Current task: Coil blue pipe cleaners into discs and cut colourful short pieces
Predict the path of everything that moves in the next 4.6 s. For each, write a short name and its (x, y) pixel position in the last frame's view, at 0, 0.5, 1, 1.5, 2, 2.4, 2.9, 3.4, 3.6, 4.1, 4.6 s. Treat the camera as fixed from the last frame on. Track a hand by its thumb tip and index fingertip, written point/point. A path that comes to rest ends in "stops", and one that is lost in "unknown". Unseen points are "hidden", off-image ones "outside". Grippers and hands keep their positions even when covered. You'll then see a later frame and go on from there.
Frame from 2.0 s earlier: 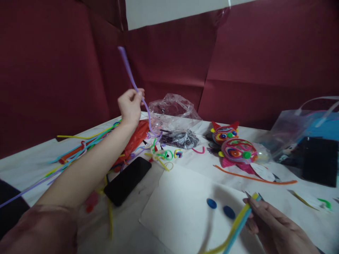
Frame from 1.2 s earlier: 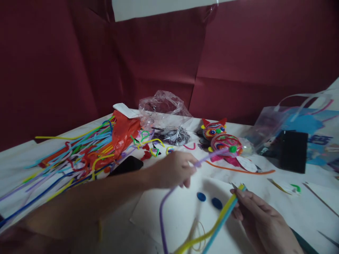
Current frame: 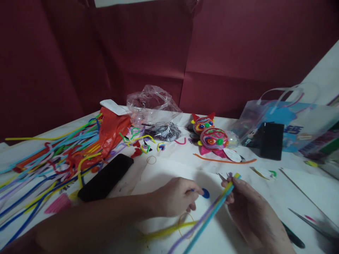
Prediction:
purple pipe cleaner: (200, 221) (213, 231) (211, 220) (209, 212) (203, 217) (202, 220) (198, 223) (218, 190) (217, 191) stops
yellow and light blue pipe cleaner bunch: (204, 220) (212, 227) (211, 222) (211, 216) (211, 218) (209, 219) (205, 212) (218, 194) (216, 197) (211, 205) (216, 198)
tan rubber band: (186, 225) (181, 235) hidden hidden hidden hidden hidden hidden hidden hidden hidden
left hand: (198, 195)/(203, 197) (176, 224)/(180, 224) (130, 126)/(132, 127) (223, 197)/(222, 206) (217, 194)/(221, 212) (219, 191)/(223, 214) (225, 193)/(215, 212) (216, 192)/(218, 205) (215, 198)/(218, 209) (223, 194)/(222, 207) (216, 196)/(223, 206)
right hand: (232, 179)/(227, 180) (229, 180)/(225, 181) (224, 180)/(220, 183) (221, 185)/(221, 193) (218, 185)/(217, 193) (218, 185)/(217, 194) (217, 186)/(216, 193) (221, 185)/(220, 194) (227, 182)/(225, 189) (229, 182)/(226, 184) (225, 182)/(222, 188)

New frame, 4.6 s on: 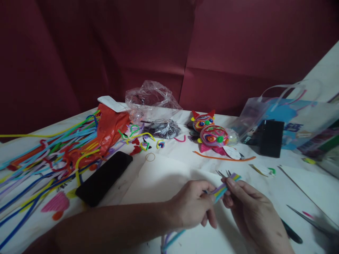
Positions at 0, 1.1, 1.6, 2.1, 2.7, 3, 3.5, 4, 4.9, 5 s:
purple pipe cleaner: (216, 190) (214, 188) (212, 187) (202, 163) (213, 187) (212, 186) (215, 190) stops
yellow and light blue pipe cleaner bunch: (216, 196) (216, 192) (213, 191) (204, 166) (215, 190) (214, 190) (217, 194) (211, 207) (217, 194) (217, 193)
left hand: (217, 194)/(223, 204) (214, 195)/(219, 205) (215, 191)/(222, 204) (202, 170)/(207, 177) (214, 193)/(220, 202) (215, 192)/(220, 202) (215, 196)/(219, 205) (221, 197)/(222, 208) (214, 195)/(213, 205) (213, 196)/(213, 204)
right hand: (226, 180)/(223, 185) (218, 183)/(222, 201) (216, 184)/(223, 208) (228, 177)/(218, 176) (221, 180)/(222, 200) (222, 181)/(221, 201) (221, 184)/(223, 200) (222, 182)/(217, 185) (221, 182)/(223, 199) (221, 183)/(222, 198)

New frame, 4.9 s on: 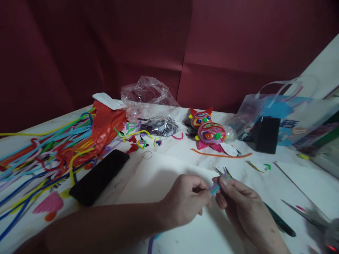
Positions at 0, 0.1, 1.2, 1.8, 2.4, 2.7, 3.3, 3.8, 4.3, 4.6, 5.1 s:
purple pipe cleaner: (213, 187) (213, 186) (209, 183) (210, 185) (211, 190) (211, 190) (210, 188) (210, 186) (188, 211) (189, 212) (211, 190)
yellow and light blue pipe cleaner bunch: (214, 191) (214, 191) (211, 186) (212, 189) (213, 193) (213, 193) (212, 191) (212, 190) (197, 213) (201, 212) (200, 207)
right hand: (218, 179)/(220, 196) (218, 180)/(218, 195) (214, 180)/(215, 196) (214, 182)/(217, 199) (214, 185)/(214, 196) (213, 183)/(214, 199) (214, 182)/(216, 198) (215, 181)/(213, 188) (218, 180)/(221, 194) (218, 180)/(224, 198) (217, 181)/(222, 196)

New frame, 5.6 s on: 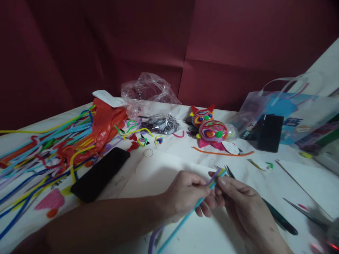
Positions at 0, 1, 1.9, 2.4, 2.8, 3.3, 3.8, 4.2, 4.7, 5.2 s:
purple pipe cleaner: (210, 183) (213, 187) (200, 168) (193, 159) (189, 153) (198, 164) (199, 170) (205, 176) (203, 167) (221, 191)
yellow and light blue pipe cleaner bunch: (204, 197) (215, 190) (202, 171) (195, 162) (191, 155) (199, 166) (201, 172) (207, 178) (204, 169) (223, 195)
green-handled pliers: (271, 210) (271, 210) (271, 210) (255, 203) (213, 196) (216, 192) (216, 198) (218, 203) (230, 194) (234, 203)
left hand: (213, 190)/(212, 197) (216, 192)/(214, 202) (200, 176)/(204, 180) (194, 166)/(197, 169) (190, 161)/(192, 166) (196, 171)/(198, 175) (196, 173)/(199, 180) (202, 178)/(202, 186) (202, 170)/(204, 181) (220, 196)/(218, 210)
right hand: (217, 179)/(219, 195) (216, 180)/(220, 195) (240, 191)/(247, 182) (251, 194)/(249, 193) (222, 197)/(211, 180) (224, 199)/(218, 183) (216, 209)/(208, 185) (224, 218)/(210, 185) (226, 199)/(229, 187) (246, 194)/(236, 189)

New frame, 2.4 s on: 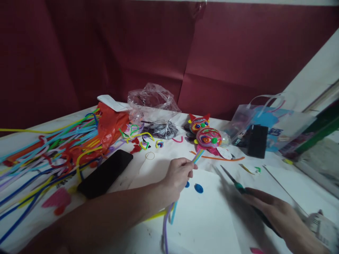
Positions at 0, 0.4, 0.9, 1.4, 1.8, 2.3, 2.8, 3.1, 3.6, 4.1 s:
purple pipe cleaner: (194, 160) (190, 155) (197, 165) (199, 170) (204, 175) (202, 166) (218, 186) (220, 188) stops
yellow and light blue pipe cleaner bunch: (195, 162) (192, 156) (199, 167) (200, 172) (205, 176) (203, 169) (219, 190) (222, 192) stops
green-handled pliers: (245, 194) (213, 184) (215, 183) (214, 189) (216, 195) (225, 191) (228, 190) stops
left hand: (194, 165)/(197, 169) (191, 161)/(193, 166) (196, 171)/(198, 174) (196, 173)/(199, 179) (201, 177)/(202, 184) (202, 169)/(203, 179) (217, 190)/(215, 202) (220, 193)/(221, 206) stops
right hand: (242, 191)/(241, 192) (219, 192)/(209, 180) (220, 194)/(214, 182) (214, 204)/(206, 184) (220, 213)/(208, 184) (222, 197)/(223, 187) (238, 187)/(229, 185) (237, 186)/(232, 193) (237, 189)/(232, 191) (235, 189)/(229, 191)

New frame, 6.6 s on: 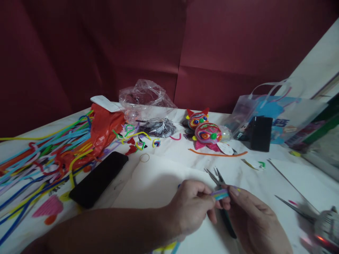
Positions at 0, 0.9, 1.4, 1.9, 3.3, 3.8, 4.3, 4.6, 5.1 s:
purple pipe cleaner: (216, 193) (220, 197) (220, 204) (195, 161) (199, 168) (202, 172) (203, 173) stops
yellow and light blue pipe cleaner bunch: (217, 198) (222, 203) (221, 209) (196, 164) (201, 171) (204, 175) (205, 176) stops
green-handled pliers: (224, 198) (224, 198) (224, 198) (224, 195) (215, 192) (218, 196) (217, 198) stops
left hand: (214, 202)/(218, 209) (216, 203)/(220, 211) (215, 211)/(217, 224) (197, 166)/(198, 171) (197, 172)/(200, 178) (201, 176)/(202, 183) (202, 177)/(201, 186) (203, 179)/(200, 188) (203, 178)/(203, 186)
right hand: (229, 190)/(226, 201) (234, 192)/(234, 205) (230, 192)/(231, 201) (215, 203)/(224, 187) (221, 207)/(213, 186) (216, 202)/(212, 189) (212, 202)/(208, 190) (213, 202)/(206, 187) (207, 207)/(205, 186)

